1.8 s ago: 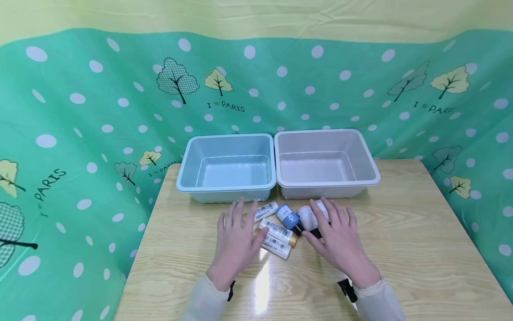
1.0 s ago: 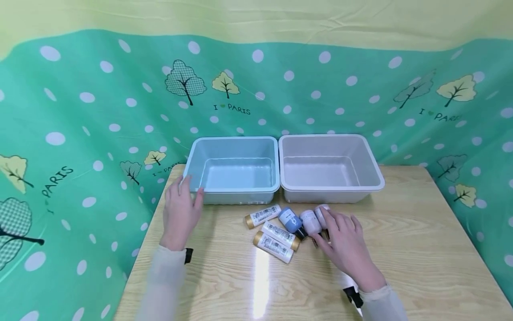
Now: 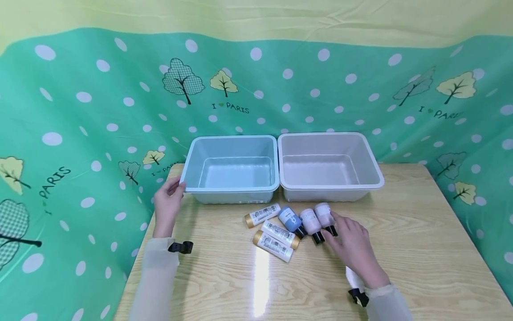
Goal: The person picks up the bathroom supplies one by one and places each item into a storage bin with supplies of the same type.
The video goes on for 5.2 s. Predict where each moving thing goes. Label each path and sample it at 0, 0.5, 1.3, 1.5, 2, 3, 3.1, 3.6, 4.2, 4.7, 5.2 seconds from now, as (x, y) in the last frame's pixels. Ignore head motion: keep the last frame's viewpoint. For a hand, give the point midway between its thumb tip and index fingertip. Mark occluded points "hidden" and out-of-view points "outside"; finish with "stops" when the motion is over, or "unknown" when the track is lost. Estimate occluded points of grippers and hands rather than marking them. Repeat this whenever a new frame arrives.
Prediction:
pale pink bottle with black cap: (325, 218) (326, 217) (326, 215) (327, 214) (327, 210) (282, 163) (273, 158) (236, 138) (222, 152) (234, 165) (254, 183)
right hand: (327, 224) (330, 224) (333, 230) (336, 228) (339, 223) (296, 171) (287, 164) (247, 141) (226, 149) (229, 158) (229, 139)

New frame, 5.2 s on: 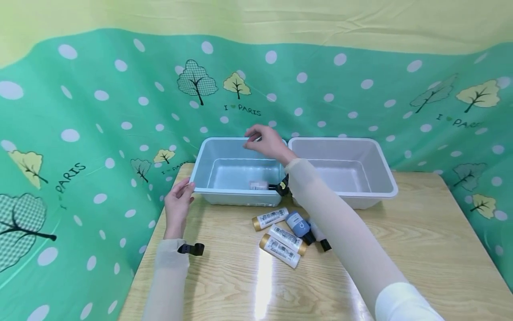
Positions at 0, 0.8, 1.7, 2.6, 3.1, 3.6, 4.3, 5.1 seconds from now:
pale pink bottle with black cap: (319, 234) (319, 234) (319, 234) (322, 231) (323, 229) (326, 227) (304, 193) (245, 134)
right hand: (241, 140) (308, 186) (332, 241) (326, 245) (330, 242) (336, 236) (318, 200) (255, 131)

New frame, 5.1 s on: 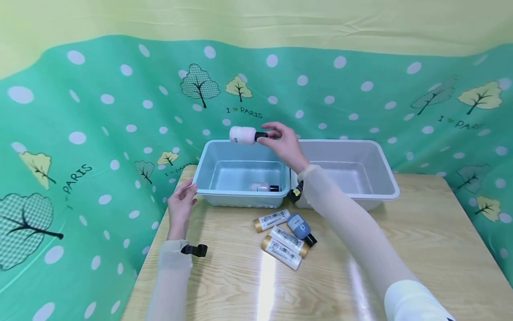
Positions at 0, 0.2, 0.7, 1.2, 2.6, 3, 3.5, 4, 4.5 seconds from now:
pale pink bottle with black cap: (247, 136) (239, 131) (233, 143) (240, 155) (265, 176) stops
right hand: (257, 133) (248, 127) (240, 138) (243, 148) (260, 152) (295, 198) (314, 229) (311, 241) (308, 242)

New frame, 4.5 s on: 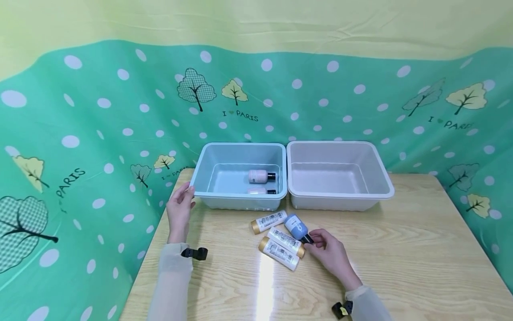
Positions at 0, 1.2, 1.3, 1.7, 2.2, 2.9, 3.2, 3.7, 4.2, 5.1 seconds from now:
blue bottle with black cap: (298, 229) (301, 228) (301, 226) (299, 222) (293, 200) (267, 158) (254, 147) (238, 137) (232, 154) (229, 190)
right hand: (305, 242) (311, 237) (311, 235) (312, 230) (309, 208) (281, 161) (267, 147) (248, 134) (238, 149) (238, 151)

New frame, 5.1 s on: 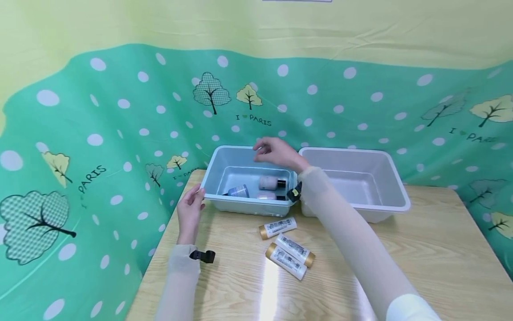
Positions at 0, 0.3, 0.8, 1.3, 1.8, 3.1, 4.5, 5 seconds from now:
white tube with gold cap: (295, 250) (295, 250) (295, 250) (295, 250) (296, 249) (297, 247) (304, 230) (320, 193)
right hand: (250, 155) (267, 165) (303, 216) (309, 249) (306, 256) (308, 254) (320, 236) (338, 198)

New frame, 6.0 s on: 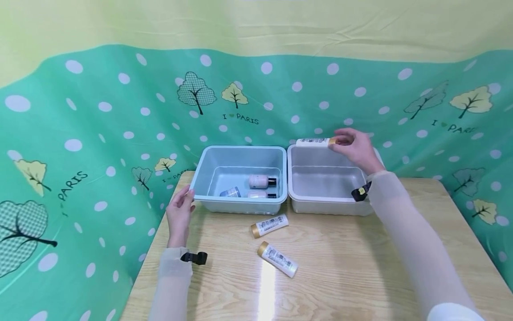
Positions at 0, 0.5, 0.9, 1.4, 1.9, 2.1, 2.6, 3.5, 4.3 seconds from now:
white tube with gold cap: (317, 143) (311, 158) (316, 177) (324, 186) stops
right hand: (331, 138) (321, 151) (320, 162) (323, 146) (326, 173) (323, 196) (308, 237) (282, 264) (278, 264)

